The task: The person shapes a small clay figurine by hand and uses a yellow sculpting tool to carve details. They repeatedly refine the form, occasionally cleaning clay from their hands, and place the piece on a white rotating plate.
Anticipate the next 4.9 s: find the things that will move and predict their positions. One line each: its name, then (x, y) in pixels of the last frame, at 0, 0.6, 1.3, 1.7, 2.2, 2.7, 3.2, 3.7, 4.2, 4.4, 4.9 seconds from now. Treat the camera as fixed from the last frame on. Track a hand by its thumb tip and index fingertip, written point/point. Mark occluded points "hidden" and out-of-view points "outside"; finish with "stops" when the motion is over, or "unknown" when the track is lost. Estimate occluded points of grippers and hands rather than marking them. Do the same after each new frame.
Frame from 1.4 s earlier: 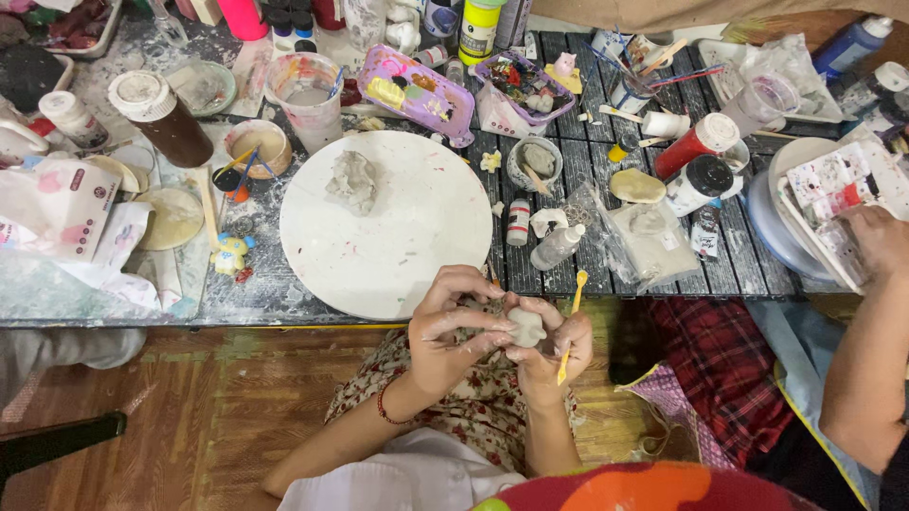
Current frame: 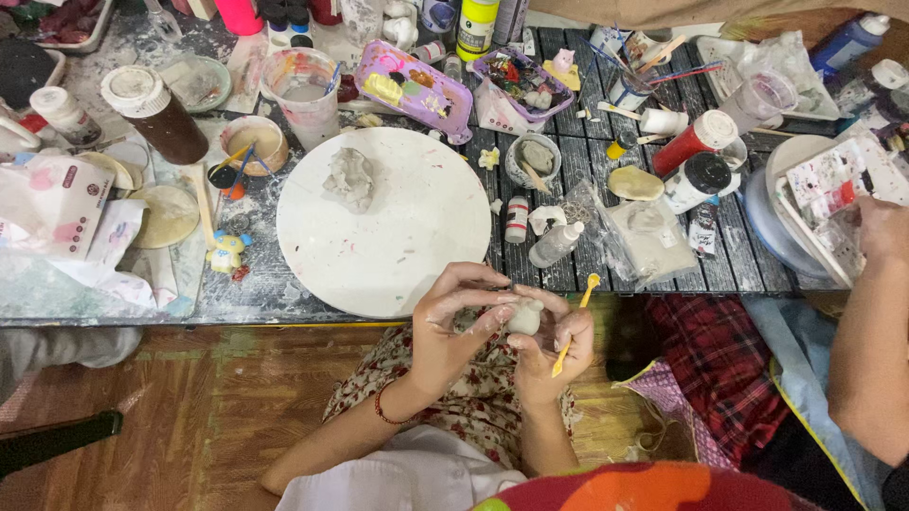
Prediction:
small gray clay figurine: (524, 318) (524, 316) (516, 313) (519, 299) (506, 280) (512, 286) (493, 274) (497, 284) (465, 269) (419, 247) (398, 239)
yellow sculpting tool: (574, 326) (581, 331) (574, 332) (575, 329) (565, 322) (565, 305) (567, 310) (563, 302) (529, 283) (514, 256) (449, 228)
left hand: (510, 316)/(509, 294) (513, 314)/(518, 288) (503, 308)/(510, 291) (506, 311)/(499, 240) (507, 303)/(493, 238) (485, 285)/(511, 262) (473, 280)/(492, 245) (488, 307)/(480, 254) (459, 292)/(455, 255) (424, 271)/(413, 231) (404, 257)/(393, 220)
right hand: (514, 336)/(561, 334) (503, 335)/(558, 337) (490, 322)/(547, 336) (501, 309)/(547, 329) (497, 297)/(534, 319) (506, 300)/(545, 305) (488, 301)/(541, 308) (505, 300)/(540, 307) (478, 284)/(511, 293) (464, 271)/(491, 266) (454, 249)/(449, 229)

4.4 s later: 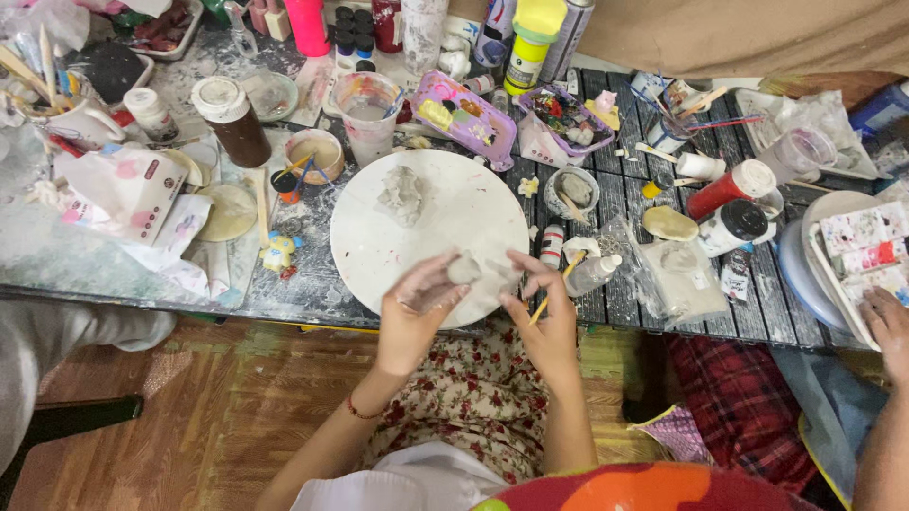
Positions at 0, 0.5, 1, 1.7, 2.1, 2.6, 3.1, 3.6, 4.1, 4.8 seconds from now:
small gray clay figurine: (463, 270) (444, 260) (443, 265) (427, 270) stops
yellow sculpting tool: (557, 288) (493, 255) (491, 254) (480, 269) stops
tiny pinch of gray clay: hidden hidden hidden hidden hidden hidden hidden (470, 242) (516, 333) (567, 355)
left hand: (464, 293)/(458, 254) (447, 278)/(441, 242) (448, 287)/(434, 236) (435, 297)/(414, 231) (402, 269)/(393, 220) (403, 266)/(394, 219) (402, 268)/(393, 219) (441, 272)/(463, 255) (518, 335)/(531, 339) (538, 353)/(561, 357)
right hand: (503, 297)/(530, 295) (493, 275)/(490, 255) (492, 272)/(484, 255) (418, 203)/(419, 164) (399, 187)/(399, 172) (401, 180)/(403, 167) (401, 170)/(407, 165) (469, 238)/(461, 238) (513, 345)/(524, 313) (575, 353)/(575, 336)

